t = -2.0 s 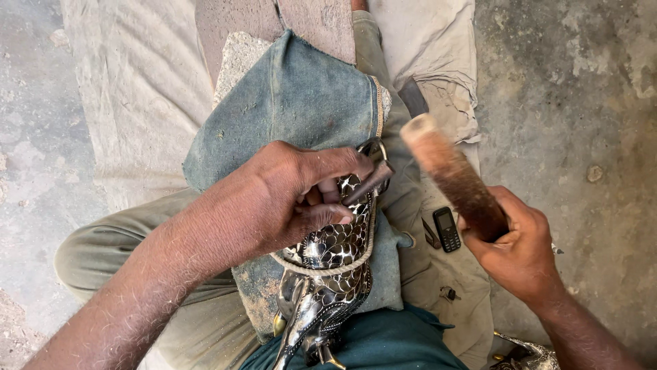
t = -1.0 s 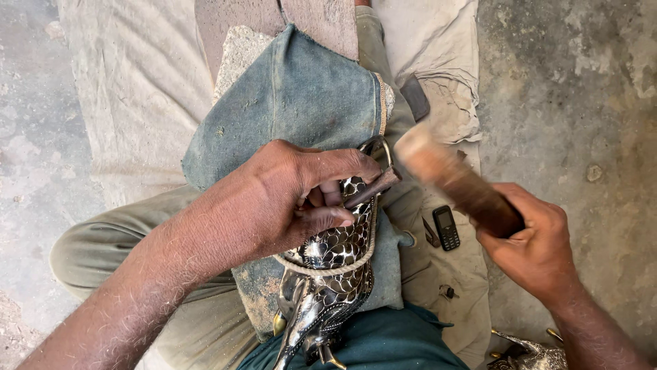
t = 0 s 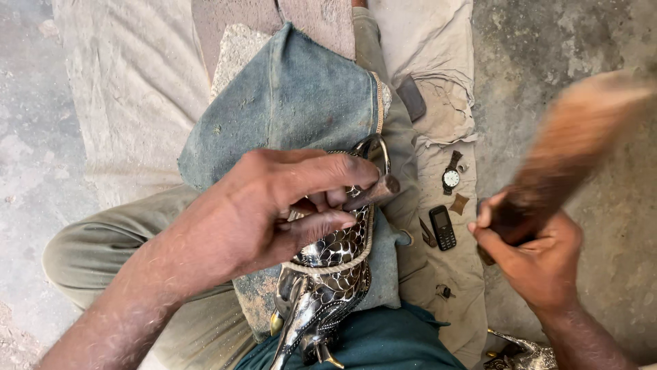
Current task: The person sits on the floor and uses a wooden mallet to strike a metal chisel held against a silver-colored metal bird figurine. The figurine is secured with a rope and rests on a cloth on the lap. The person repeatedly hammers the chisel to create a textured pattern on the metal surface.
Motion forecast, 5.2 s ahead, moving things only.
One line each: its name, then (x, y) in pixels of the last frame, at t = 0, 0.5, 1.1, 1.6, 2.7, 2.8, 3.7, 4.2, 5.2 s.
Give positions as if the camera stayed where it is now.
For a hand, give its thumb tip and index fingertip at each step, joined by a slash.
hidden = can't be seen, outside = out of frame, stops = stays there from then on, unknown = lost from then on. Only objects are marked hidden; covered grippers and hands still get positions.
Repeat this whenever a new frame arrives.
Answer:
wooden mallet stick: (554, 164) (487, 170) (468, 181) (525, 161) (525, 170) (539, 166) (503, 166) (546, 150) (585, 183)
left hand: (360, 228)/(388, 180) (353, 222)/(387, 183) (358, 216)/(383, 172) (353, 213)/(389, 179) stops
right hand: (478, 226)/(491, 206) (463, 227)/(471, 203) (465, 230)/(467, 203) (462, 235)/(464, 213) (468, 231)/(478, 209) (467, 232)/(477, 206) (468, 225)/(476, 201) (472, 219)/(480, 194) (494, 217)/(515, 195)

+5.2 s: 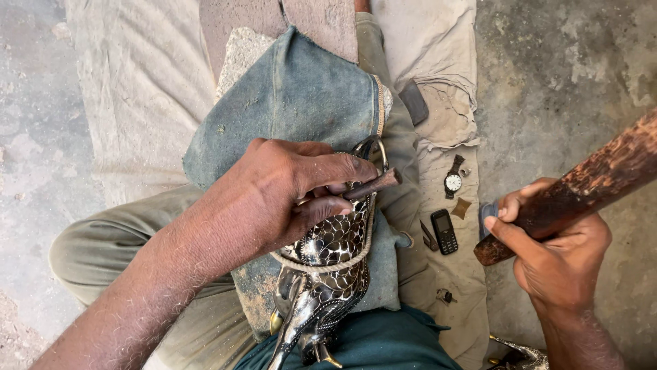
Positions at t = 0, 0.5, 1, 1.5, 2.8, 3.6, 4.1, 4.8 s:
wooden mallet stick: (585, 188) (487, 168) (592, 164) (553, 170) (388, 122) (402, 137) (425, 89) (456, 98)
metal chisel: (372, 186) (372, 183) (370, 186) (354, 179) (330, 173) stops
left hand: (351, 212)/(384, 171) (349, 211)/(379, 168) (352, 213)/(386, 173) (345, 219)/(359, 168) (331, 222)/(334, 170) stops
right hand: (495, 221)/(516, 199) (491, 220)/(490, 194) (491, 222)/(504, 196) (468, 256)/(484, 225) (453, 163)/(428, 104) (461, 181)/(439, 114) (469, 177)/(459, 117) (475, 186)/(466, 129)

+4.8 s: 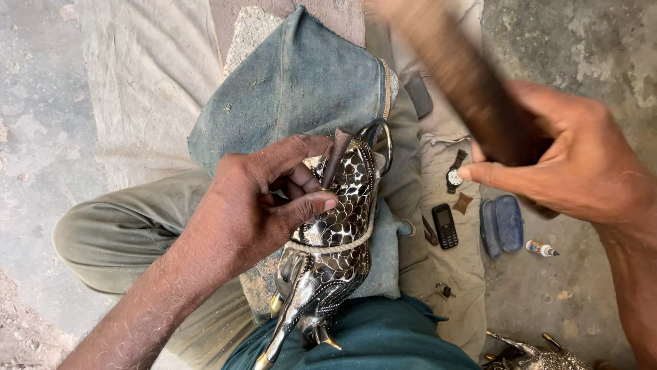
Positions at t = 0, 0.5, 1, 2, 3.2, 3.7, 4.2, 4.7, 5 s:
wooden mallet stick: (462, 82) (476, 91) (608, 84) (403, 199) (403, 199) (403, 199) (403, 199) (392, 209) (392, 208)
metal chisel: (335, 159) (333, 162) (330, 161) (270, 269) (278, 228) (262, 245) (252, 229) (170, 229) (155, 265)
engraved silver animal figurine: (336, 226) (336, 226) (336, 226) (336, 226) (358, 214) (366, 215) (362, 217) (372, 161) (372, 161)
knotted rope loop: (328, 250) (328, 250) (328, 250) (328, 250) (336, 218) (313, 279) (305, 287) (310, 288) (310, 288)
left hand: (333, 206)/(337, 155) (331, 210)/(335, 161) (329, 211)/(327, 163) (269, 283)/(270, 260) (277, 247)/(277, 225) (262, 257)/(259, 244) (256, 244)/(262, 228) (179, 242)/(177, 233) (178, 272)/(173, 253)
right hand: (478, 174)/(471, 118) (492, 187)/(473, 126) (530, 102)/(586, 19) (359, 308)/(353, 271) (329, 297)/(380, 189) (327, 292)/(359, 229) (323, 303)/(349, 233) (392, 268)/(396, 225) (387, 270)/(401, 213)

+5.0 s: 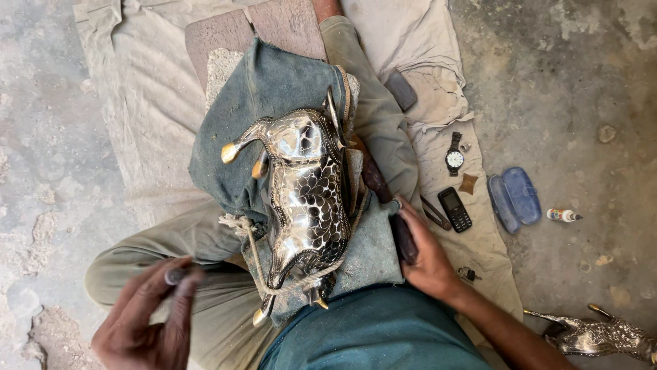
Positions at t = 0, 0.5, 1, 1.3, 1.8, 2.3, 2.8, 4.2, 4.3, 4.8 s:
wooden mallet stick: (384, 195) (491, 164) (502, 161) (510, 167) (488, 166) (428, 191) (404, 201) (494, 70) (500, 54) (462, 57)
metal chisel: (177, 277) (351, 182) (365, 183) (368, 186) (363, 174) (372, 186) (238, 157) (325, 130) (320, 131) (313, 134)
left hand: (197, 282)/(190, 266) (346, 213)/(351, 169) (334, 215)/(367, 165) (337, 218)/(361, 176) (347, 204)/(370, 154) (331, 195)/(378, 165) (262, 197)/(249, 175) (322, 169)/(331, 116) (315, 172)/(322, 122) (312, 170)/(318, 118)
right hand: (397, 257)/(399, 201) (443, 253)/(453, 219) (451, 235)/(462, 219) (460, 223)/(469, 214) (448, 233)/(459, 227) (439, 245)/(442, 216) (392, 230)/(392, 216) (461, 176)/(463, 146) (462, 157)/(468, 127) (459, 156)/(452, 124)

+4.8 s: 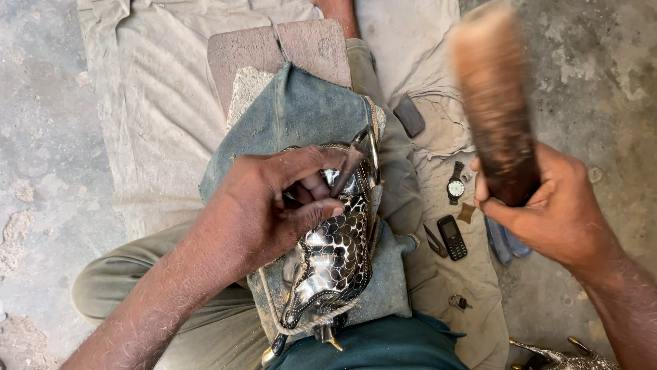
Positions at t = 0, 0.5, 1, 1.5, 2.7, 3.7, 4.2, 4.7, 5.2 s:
wooden mallet stick: (498, 111) (473, 125) (539, 102) (509, 126) (502, 175) (468, 187) (502, 148) (546, 156) (536, 136)
metal chisel: (345, 174) (351, 162) (354, 165) (349, 170) (373, 228) (364, 221) (365, 221) (360, 226) (356, 218)
left hand: (342, 211)/(351, 157) (348, 211)/(348, 163) (351, 211)/(354, 161) (347, 204)/(360, 154) (355, 261)/(370, 218) (351, 260)/(363, 212) (347, 257)/(363, 211) (353, 263)/(364, 212) (348, 259)/(354, 204)
right hand: (478, 201)/(475, 169) (494, 192)/(490, 162) (511, 177)/(500, 132) (509, 213)/(498, 165) (497, 244)/(494, 216) (507, 231)/(493, 197) (504, 240)/(493, 215) (503, 238)/(504, 204) (514, 216)/(517, 185)

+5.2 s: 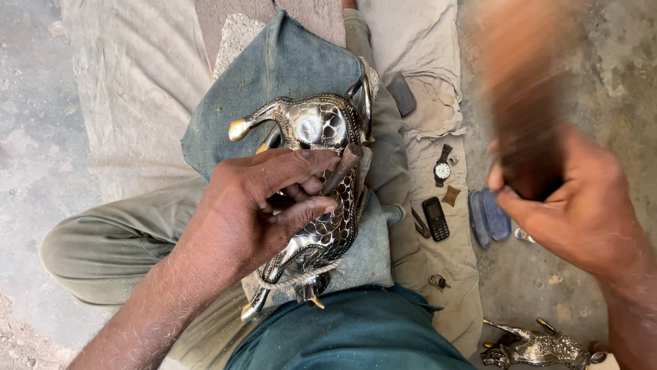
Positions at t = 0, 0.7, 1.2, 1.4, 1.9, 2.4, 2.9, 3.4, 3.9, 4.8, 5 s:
wooden mallet stick: (524, 103) (484, 130) (584, 113) (530, 107) (500, 132) (591, 101) (527, 89) (584, 77) (531, 237) (594, 216) (547, 204)
metal chisel: (342, 170) (346, 172) (345, 172) (347, 174) (347, 178) (336, 171) (339, 168) (344, 165) (209, 148) (338, 190) (352, 203)
left hand: (332, 210)/(341, 155) (334, 210)/(343, 158) (334, 208)/(344, 157) (333, 210)/(347, 160) (331, 213)/(348, 165) (328, 210)/(339, 161) (330, 207)/(334, 152) (331, 209)/(336, 156) (236, 186)/(221, 148) (324, 221)/(348, 180) (329, 227)/(365, 184)
right hand: (496, 183)/(502, 152) (496, 200)/(492, 169) (506, 184)/(515, 151) (497, 198)/(504, 160) (502, 204)/(509, 164) (508, 193)/(524, 151) (516, 181)/(522, 152) (527, 144)/(531, 102) (405, 248)/(439, 219) (478, 277)/(508, 227) (484, 284)/(501, 239)

